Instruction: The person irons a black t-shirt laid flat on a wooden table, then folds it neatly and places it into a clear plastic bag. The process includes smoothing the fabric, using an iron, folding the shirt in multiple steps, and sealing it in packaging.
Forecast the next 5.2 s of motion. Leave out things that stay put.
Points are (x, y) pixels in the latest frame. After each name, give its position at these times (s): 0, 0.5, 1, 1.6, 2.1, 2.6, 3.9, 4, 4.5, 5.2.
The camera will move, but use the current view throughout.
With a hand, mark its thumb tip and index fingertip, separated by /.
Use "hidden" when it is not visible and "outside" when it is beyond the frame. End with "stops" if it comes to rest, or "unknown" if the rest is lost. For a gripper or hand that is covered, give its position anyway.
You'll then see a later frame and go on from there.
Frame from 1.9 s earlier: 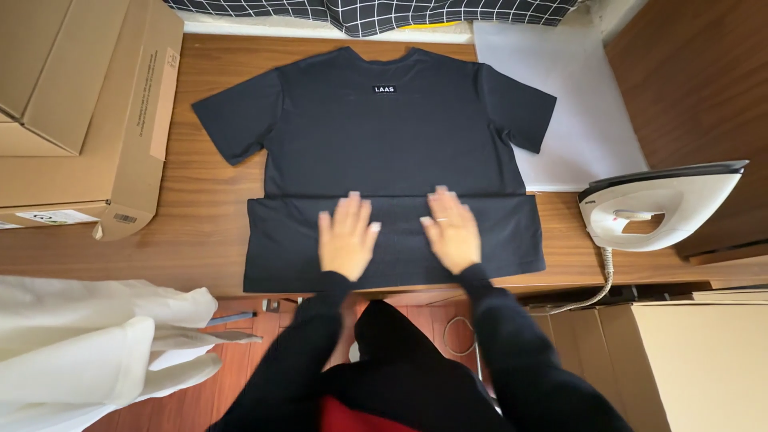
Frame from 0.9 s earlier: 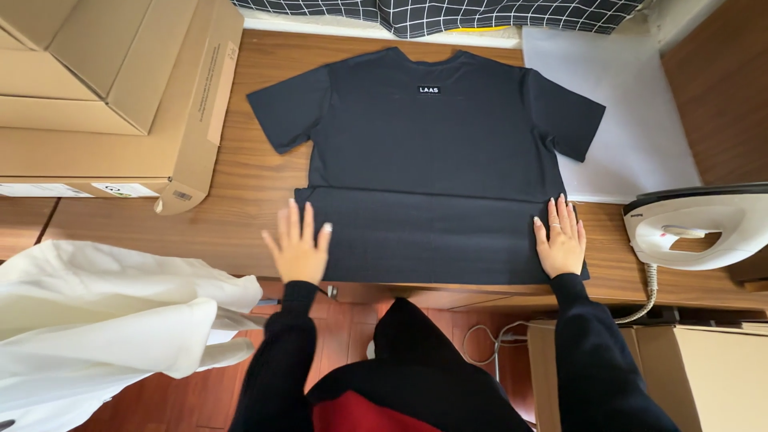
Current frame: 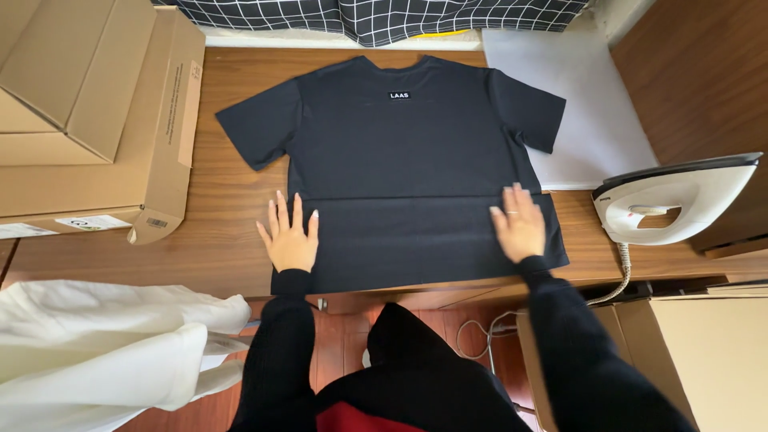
white electric iron: (670, 202) (670, 202) (670, 202) (671, 194) (513, 257) (456, 242) (460, 247) (486, 245) (570, 254) (481, 285)
left hand: (316, 216)/(297, 198) (326, 220)/(317, 195) (326, 219)/(320, 203) (400, 229)/(391, 207) (395, 232)/(396, 214) (416, 236)/(407, 214) (396, 227)/(394, 210) stops
right hand: (494, 210)/(507, 189) (400, 254)/(399, 226) (565, 239)/(570, 227) (636, 214)/(649, 220) (525, 225)/(512, 232) (456, 210)/(452, 222) (456, 223)/(455, 229) (488, 221)/(486, 227) (577, 221)/(574, 233) (476, 270)/(475, 276)

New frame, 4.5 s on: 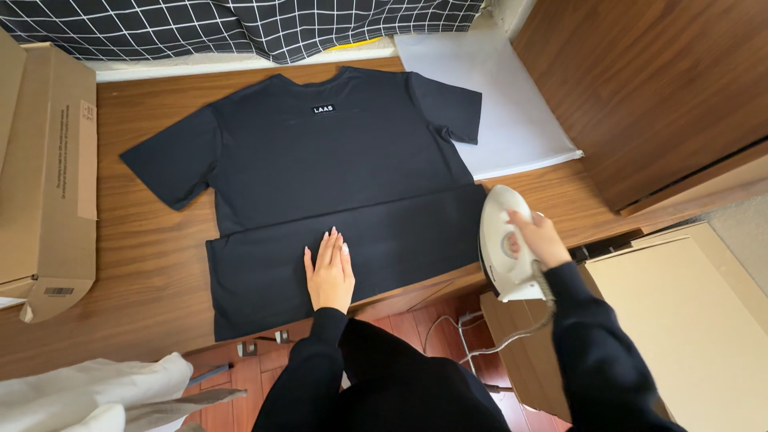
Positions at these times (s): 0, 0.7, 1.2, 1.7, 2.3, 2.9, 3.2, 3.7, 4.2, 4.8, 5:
white electric iron: (509, 244) (429, 294) (534, 281) (406, 279) (477, 246) (417, 265) (397, 266) (508, 242) (410, 294) (539, 283) (542, 280)
right hand: (509, 212)/(508, 223) (423, 280)/(424, 285) (532, 250)/(532, 267) (400, 259)/(403, 267) (480, 218)/(479, 232) (412, 246)/(414, 256) (392, 246)/(393, 257) (511, 211)/(510, 227) (401, 280)/(405, 289) (540, 259)/(538, 274) (533, 253)/(534, 267)

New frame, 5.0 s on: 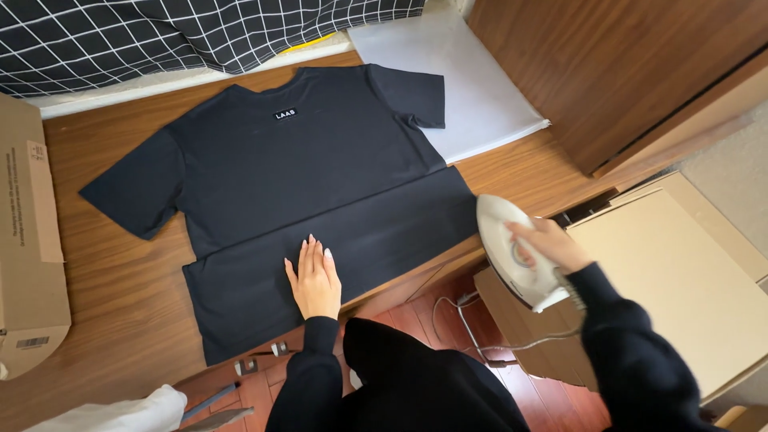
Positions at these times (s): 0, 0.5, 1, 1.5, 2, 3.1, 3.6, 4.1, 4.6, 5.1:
white electric iron: (520, 252) (404, 292) (514, 258) (440, 263) (409, 243) (437, 287) (511, 265) (398, 243) (390, 258) (285, 291)
left hand: (327, 254)/(319, 243) (327, 254)/(318, 244) (326, 254)/(319, 245) (326, 255)/(317, 246) (326, 256)/(316, 247) (323, 257)/(315, 248) (321, 256)/(315, 250) (439, 232)/(433, 229) (420, 238)/(407, 254) (294, 265)/(288, 280)
right hand: (509, 227)/(512, 240) (391, 278)/(402, 289) (512, 234)/(514, 250) (431, 246)/(436, 254) (403, 222)/(407, 232) (429, 271)/(434, 280) (502, 235)/(504, 250) (417, 209)/(389, 216) (431, 196)/(444, 178) (431, 201)/(443, 180)

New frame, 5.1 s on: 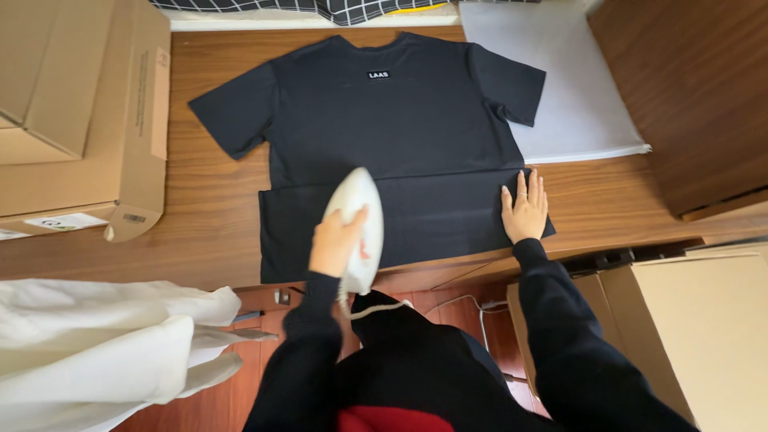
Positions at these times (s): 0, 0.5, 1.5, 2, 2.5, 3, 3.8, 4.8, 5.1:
white electric iron: (355, 230) (314, 245) (272, 255) (362, 250) (292, 271) (338, 272) (307, 308) (376, 294) (292, 311)
left hand: (372, 208)/(358, 222) (346, 221)/(335, 239) (279, 220)/(266, 244) (378, 223)/(370, 248) (291, 245)/(289, 266) (338, 248)/(339, 266) (302, 287)/(309, 306) (393, 268)/(383, 285) (290, 284)/(294, 298)
right hand: (503, 191)/(521, 174) (460, 195)/(468, 171) (439, 212)/(437, 194) (438, 211)/(436, 193) (439, 211)/(436, 194) (448, 208)/(444, 193) (448, 206)/(457, 225) stops

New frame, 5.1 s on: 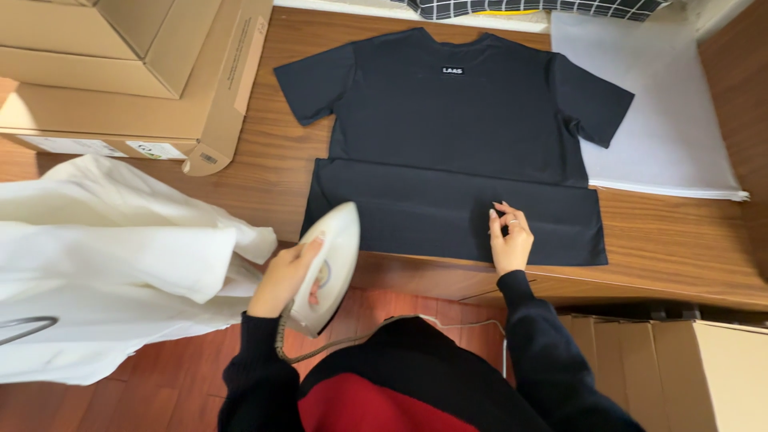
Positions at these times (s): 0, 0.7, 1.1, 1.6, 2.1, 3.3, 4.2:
white electric iron: (324, 268) (401, 246) (364, 230) (295, 222) (438, 226) (420, 236) (292, 248)
left hand: (328, 240)/(328, 258) (423, 216)/(408, 234) (369, 202)/(367, 220) (307, 190)/(309, 215) (464, 195)/(448, 218) (441, 216)/(427, 234) (283, 215)/(291, 237)

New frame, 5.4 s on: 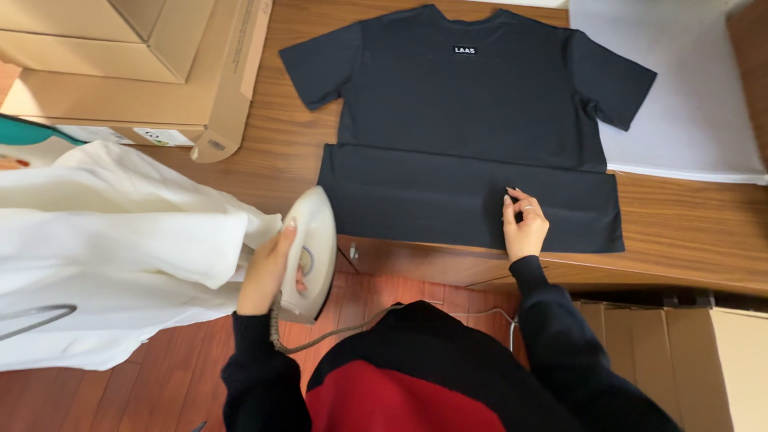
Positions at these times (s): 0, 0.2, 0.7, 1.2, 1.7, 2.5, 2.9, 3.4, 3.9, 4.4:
white electric iron: (306, 253) (307, 247) (426, 216) (509, 250) (660, 292) outside outside (763, 192) (754, 166) (754, 166)
left hand: (295, 224)/(303, 240) (317, 215)/(316, 238) (432, 193)/(428, 221) (408, 190)/(390, 167) (409, 190)/(391, 164) (557, 221)/(548, 194) (564, 222)/(564, 197) (543, 217)/(542, 195) (462, 192)/(456, 172) (355, 163)/(327, 151)
right hand: (507, 196)/(510, 216) (499, 190)/(492, 205) (426, 198)/(429, 198) (512, 222)/(507, 236) (679, 253)/(679, 289) outside outside outside/(766, 223) (685, 204)/(731, 186) (590, 176)/(632, 171)

